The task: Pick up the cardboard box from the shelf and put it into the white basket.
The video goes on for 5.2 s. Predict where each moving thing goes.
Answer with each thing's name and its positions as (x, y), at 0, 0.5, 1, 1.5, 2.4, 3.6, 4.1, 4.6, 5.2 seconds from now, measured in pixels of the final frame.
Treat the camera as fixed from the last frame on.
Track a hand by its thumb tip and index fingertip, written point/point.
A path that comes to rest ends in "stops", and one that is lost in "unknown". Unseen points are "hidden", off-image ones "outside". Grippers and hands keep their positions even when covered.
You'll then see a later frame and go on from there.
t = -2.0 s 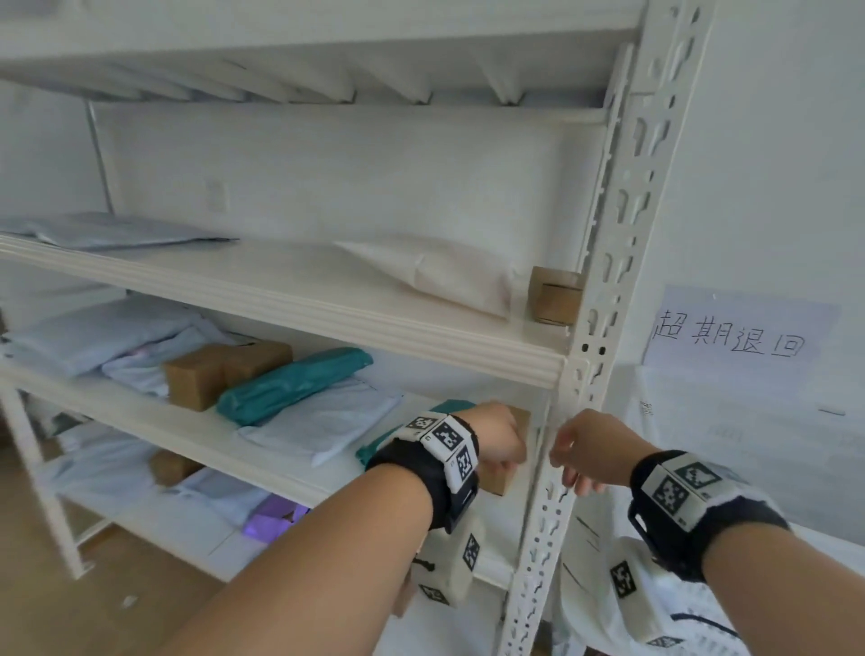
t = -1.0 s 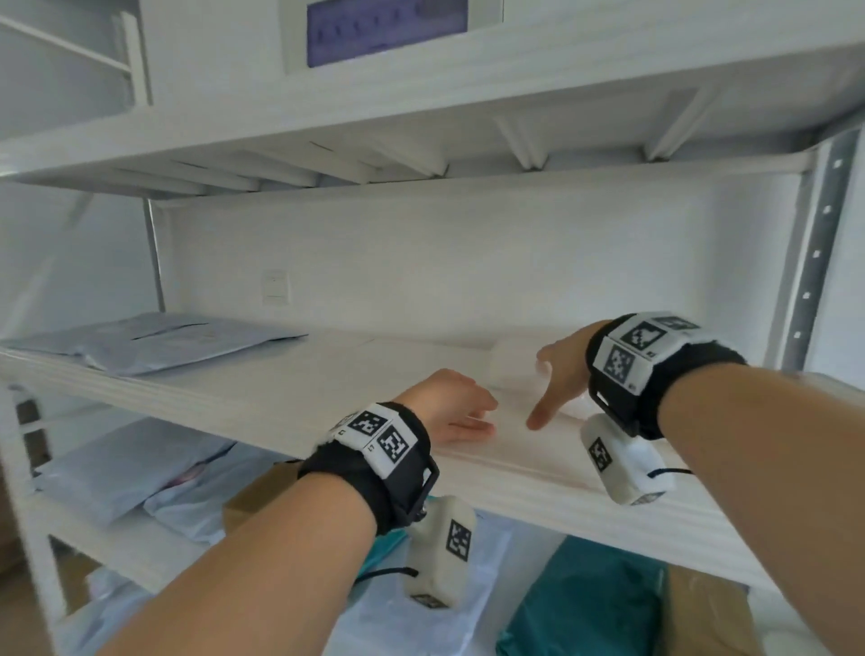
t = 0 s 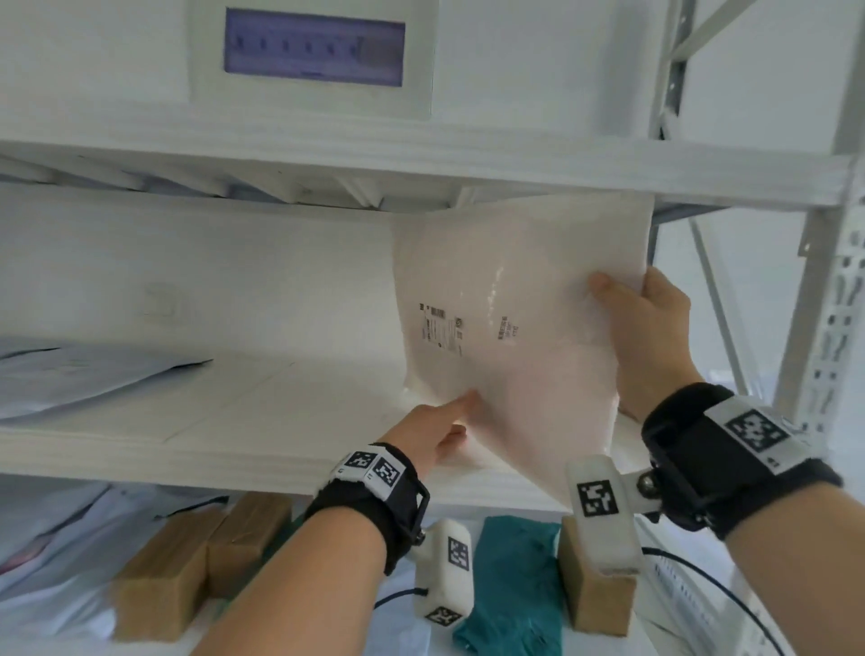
white translucent bubble mailer: (520, 331) (498, 390) (480, 401) (423, 369) (288, 386) (235, 394) stops
small cardboard box with label: (687, 410) (687, 410) (687, 410) (687, 410) (687, 410) (687, 410) (641, 403) (631, 405) (599, 400)
left hand: (476, 393)/(467, 418) (426, 406)/(403, 403) (403, 418)/(380, 404) (339, 365)/(314, 353) (208, 352)/(187, 339) (527, 379)/(502, 362) (540, 380)/(516, 365) (538, 381)/(518, 370) (540, 385)/(519, 378)
right hand: (594, 280)/(588, 274) (601, 457)/(594, 435) (543, 430)/(600, 409) (465, 392)/(477, 386) (292, 355)/(319, 352) (619, 383)/(633, 388) (625, 406)/(644, 391) (624, 413)/(640, 392) (588, 390)/(616, 399)

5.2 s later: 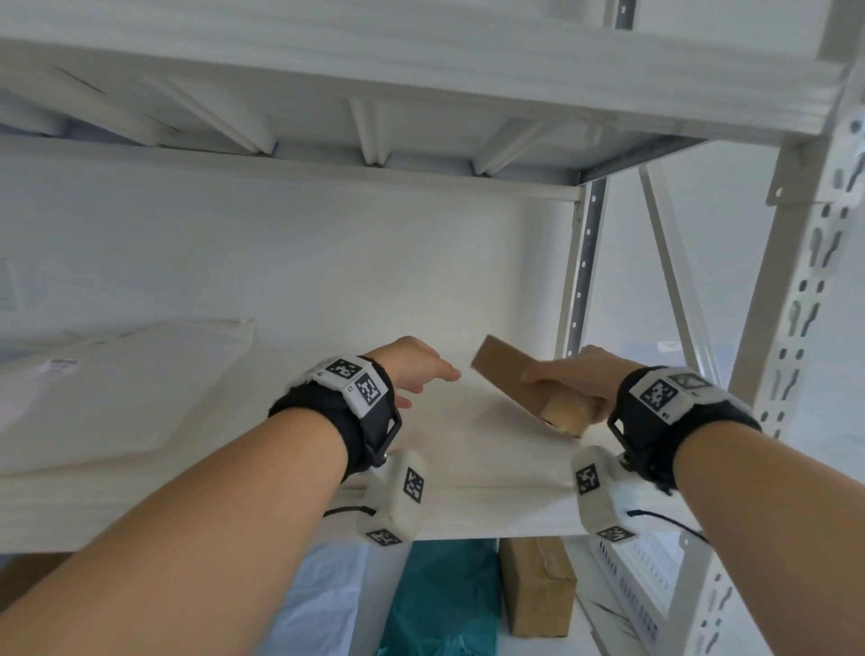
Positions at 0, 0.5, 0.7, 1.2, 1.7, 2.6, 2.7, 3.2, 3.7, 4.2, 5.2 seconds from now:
small cardboard box with label: (534, 385) (460, 288) (445, 301) (404, 314) (286, 355) (322, 363) (335, 371) (642, 464) outside outside outside
left hand: (461, 373)/(441, 363) (467, 292)/(474, 324) (447, 303)/(450, 326) (405, 324)/(388, 323) (305, 349)/(311, 363) (351, 356)/(352, 364) (372, 352)/(377, 360) (606, 387)/(584, 405) outside outside outside
right hand: (519, 376)/(553, 384) (512, 301)/(476, 311) (498, 331)/(471, 325) (446, 321)/(446, 330) (346, 372)/(346, 371) (377, 358)/(380, 362) (396, 360)/(394, 364) (671, 451)/(639, 430) outside outside unknown

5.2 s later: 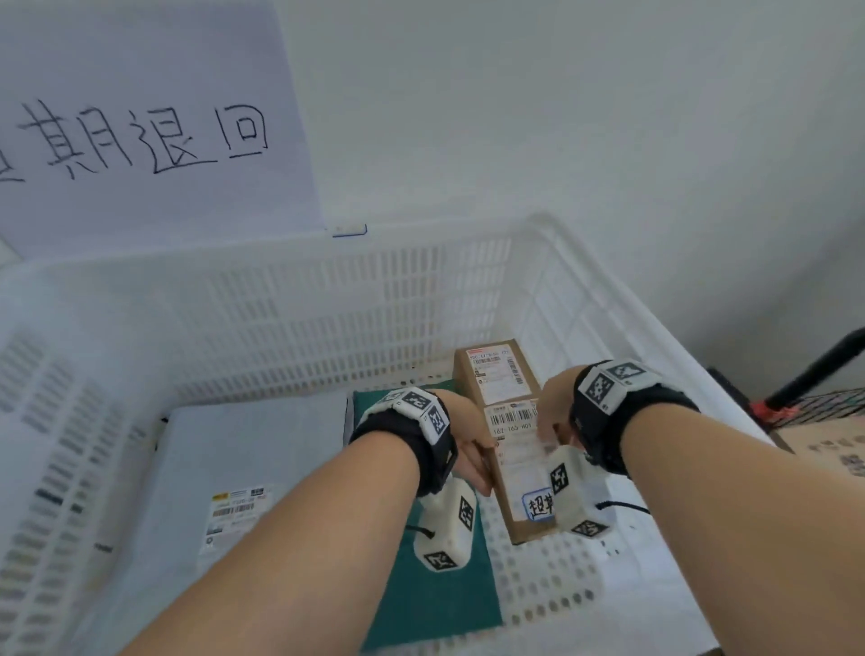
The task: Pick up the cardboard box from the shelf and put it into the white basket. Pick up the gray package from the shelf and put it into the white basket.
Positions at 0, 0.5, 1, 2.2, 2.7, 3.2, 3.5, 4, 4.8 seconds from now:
small cardboard box with label: (523, 469) (540, 486) (549, 497) hidden hidden hidden hidden hidden hidden
left hand: (485, 445)/(490, 464) (509, 463)/(497, 494) (444, 412)/(431, 420) outside unknown

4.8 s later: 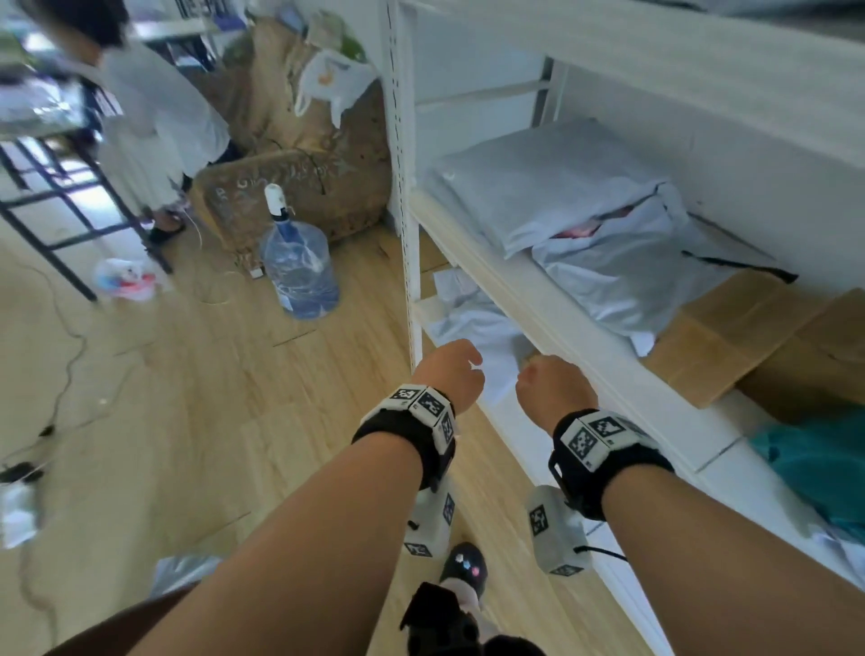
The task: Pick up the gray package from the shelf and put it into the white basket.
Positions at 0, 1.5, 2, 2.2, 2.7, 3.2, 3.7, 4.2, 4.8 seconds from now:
gray plastic mailer package: (543, 177) (532, 189) (527, 195) (527, 214) (517, 196) (513, 166) (471, 188) (477, 226) (489, 282)
left hand: (469, 368)/(478, 361) (490, 167)/(502, 152) (478, 176)/(491, 156) (494, 178)/(507, 167) (538, 133)/(521, 165) (457, 156)/(469, 156) (406, 140)/(410, 146) (423, 201)/(430, 199) (441, 263)/(464, 261)
right hand: (531, 377)/(527, 388) (557, 185)/(572, 217) (527, 210)/(534, 209) (526, 217)/(541, 229) (525, 180)/(506, 198) (498, 217)/(492, 216) (478, 236)/(522, 235) (490, 266)/(502, 257) (492, 326)/(506, 326)

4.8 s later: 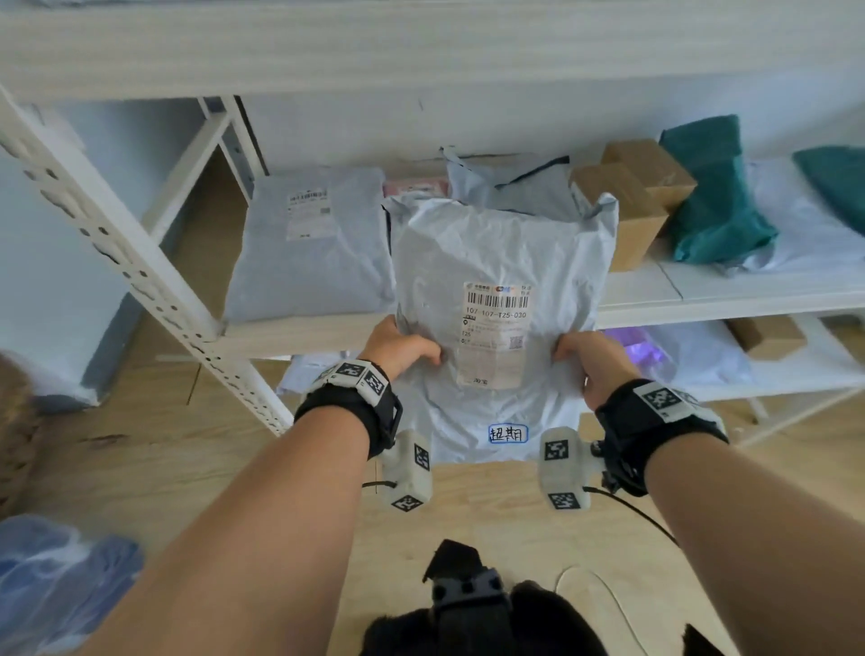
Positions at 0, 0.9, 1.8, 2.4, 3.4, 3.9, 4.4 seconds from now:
gray plastic mailer package: (497, 329) outside outside outside outside outside outside
left hand: (447, 359)/(437, 337) outside/(861, 389) outside outside outside outside outside
right hand: (557, 355)/(555, 344) outside outside outside outside outside outside

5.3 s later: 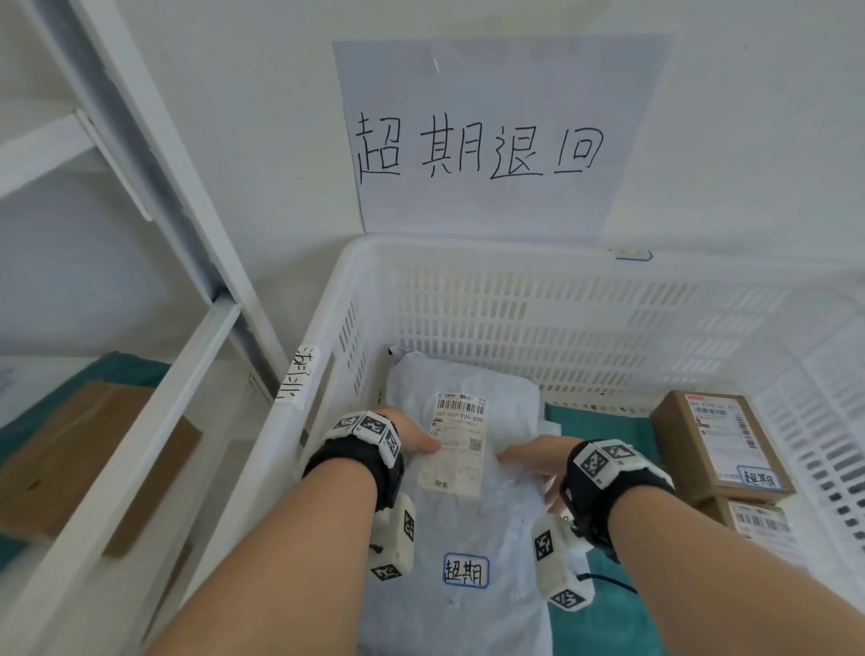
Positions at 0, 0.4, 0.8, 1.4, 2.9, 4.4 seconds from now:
left hand: (438, 444)/(397, 425) (448, 441)/(400, 414) (444, 436)/(403, 381) (442, 371)/(431, 372) outside outside
right hand: (503, 456)/(518, 465) (484, 424)/(506, 446) (479, 428)/(498, 423) (478, 351)/(484, 361) outside outside

